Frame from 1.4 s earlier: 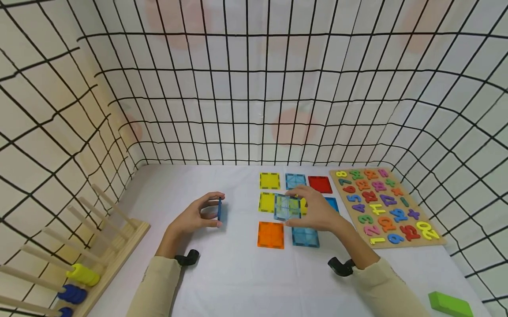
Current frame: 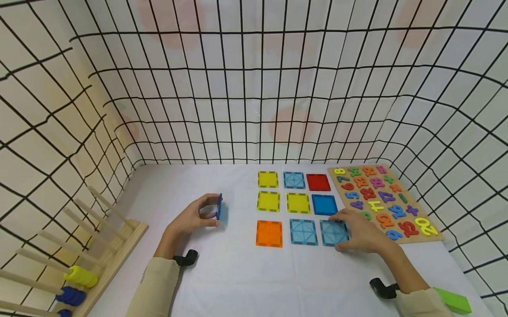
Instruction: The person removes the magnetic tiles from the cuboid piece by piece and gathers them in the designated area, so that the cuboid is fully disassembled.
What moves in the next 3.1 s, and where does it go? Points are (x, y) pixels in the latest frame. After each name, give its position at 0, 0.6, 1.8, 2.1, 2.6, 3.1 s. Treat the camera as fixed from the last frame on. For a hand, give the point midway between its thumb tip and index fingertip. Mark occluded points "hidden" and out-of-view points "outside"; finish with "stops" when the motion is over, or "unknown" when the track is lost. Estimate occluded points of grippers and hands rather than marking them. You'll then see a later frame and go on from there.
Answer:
blue square magnetic tile: (219, 208) (222, 206) (264, 256) (266, 265) (268, 268) (271, 269)
left hand: (225, 210) (228, 207) (272, 257) (276, 266) (278, 270) (280, 271)

